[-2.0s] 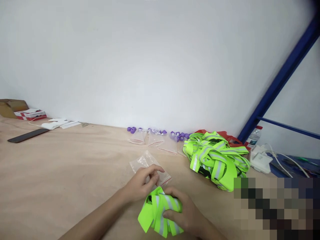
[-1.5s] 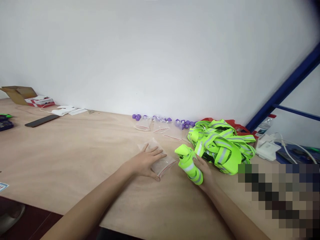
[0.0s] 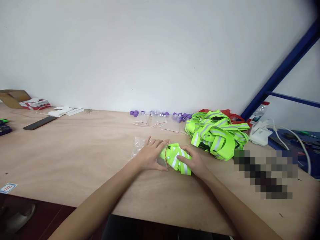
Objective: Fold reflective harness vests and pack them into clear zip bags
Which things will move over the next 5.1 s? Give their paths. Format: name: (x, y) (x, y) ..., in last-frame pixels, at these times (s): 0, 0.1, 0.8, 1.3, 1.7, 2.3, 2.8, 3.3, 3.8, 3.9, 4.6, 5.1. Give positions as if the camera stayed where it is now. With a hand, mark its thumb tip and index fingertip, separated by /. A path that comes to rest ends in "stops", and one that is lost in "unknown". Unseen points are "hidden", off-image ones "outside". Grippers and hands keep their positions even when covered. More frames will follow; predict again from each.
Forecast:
folded neon green reflective harness vest: (176, 159) (176, 159) (176, 166) (177, 167) (178, 171) (179, 169) (181, 173) (178, 168) (179, 170) (180, 171) (183, 166) (182, 166)
clear zip bag: (146, 152) (146, 152) (148, 156) (148, 158) (149, 160) (148, 163) (151, 165) (150, 161) (151, 162) (151, 162) (154, 162) (153, 158)
left hand: (168, 173)/(170, 140) (169, 173)/(171, 142) (169, 182)/(172, 145) (173, 182)/(175, 150) (176, 186)/(179, 152) (178, 187)/(177, 153) (178, 190)/(179, 151) (174, 184)/(177, 154) (176, 184)/(180, 156) (177, 183)/(182, 157) (179, 177)/(182, 153) (166, 164)/(183, 151)
right hand: (176, 155)/(177, 151) (175, 156)/(176, 152) (174, 162)/(173, 159) (174, 162)/(172, 161) (173, 163)/(170, 162) (173, 162)/(176, 166) (173, 165)/(173, 168) (174, 159)/(179, 165) (174, 161)/(175, 166) (175, 161)/(173, 164) (176, 155)/(175, 158) (178, 155)/(175, 157)

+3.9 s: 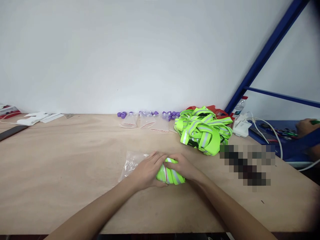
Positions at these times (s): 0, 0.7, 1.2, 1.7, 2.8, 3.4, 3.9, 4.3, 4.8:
folded neon green reflective harness vest: (170, 172) (172, 166) (171, 167) (172, 170) (159, 171) (160, 171) (159, 174) (156, 172) (150, 184)
clear zip bag: (140, 167) (143, 166) (142, 162) (143, 163) (138, 187) (143, 194) (145, 196) (147, 192) (147, 190)
left hand: (167, 185)/(171, 157) (169, 179)/(171, 153) (155, 166)/(171, 152) (160, 166)/(174, 155) (159, 157)/(162, 167) (157, 174)/(164, 170) (163, 171)/(165, 169) (162, 165)/(165, 155) (163, 164)/(164, 153)
right hand: (164, 163)/(163, 166) (165, 156)/(165, 159) (166, 156)/(164, 158) (166, 157)/(162, 157) (161, 161)/(162, 150) (163, 162)/(163, 150) (164, 162)/(159, 152) (164, 158)/(160, 151) (160, 162)/(161, 160)

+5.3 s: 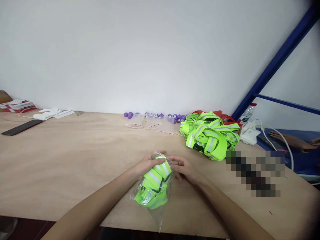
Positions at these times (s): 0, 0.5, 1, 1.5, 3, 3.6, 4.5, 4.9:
folded neon green reflective harness vest: (154, 184) (154, 187) (151, 192) (152, 179) (165, 181) (163, 189) stops
clear zip bag: (153, 189) (154, 190) (152, 192) (154, 176) (165, 178) (164, 186) stops
left hand: (167, 160)/(166, 152) (164, 151)/(168, 155) (167, 155)/(170, 158) (156, 145)/(160, 144) (164, 152)/(167, 158) (168, 154)/(167, 159) (169, 155)/(168, 159) (170, 160)/(171, 160)
right hand: (169, 166)/(164, 162) (168, 169)/(161, 159) (165, 175)/(157, 174) (167, 159)/(166, 155) (172, 153)/(172, 159) (168, 156)/(171, 162) stops

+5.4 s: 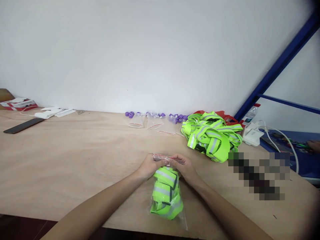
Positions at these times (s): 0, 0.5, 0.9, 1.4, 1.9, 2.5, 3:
left hand: (171, 161)/(172, 161) (171, 160)/(172, 161) (172, 160)/(173, 161) (172, 160)/(171, 163) (171, 160)/(167, 160) (172, 160)/(168, 161) (169, 159)/(164, 160)

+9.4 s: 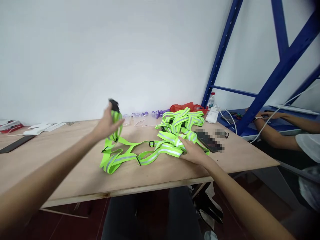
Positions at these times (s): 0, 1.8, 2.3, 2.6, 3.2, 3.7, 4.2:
neon green reflective harness vest with black buckles: (138, 150) (147, 141) (146, 140) (148, 140) (145, 138) (145, 137) (143, 135)
right hand: (180, 156)/(178, 137) (165, 122)/(164, 124) (161, 126)/(161, 125) (159, 127)/(159, 126) (146, 153)/(141, 145) (146, 148)/(144, 142) (152, 134)/(155, 137)

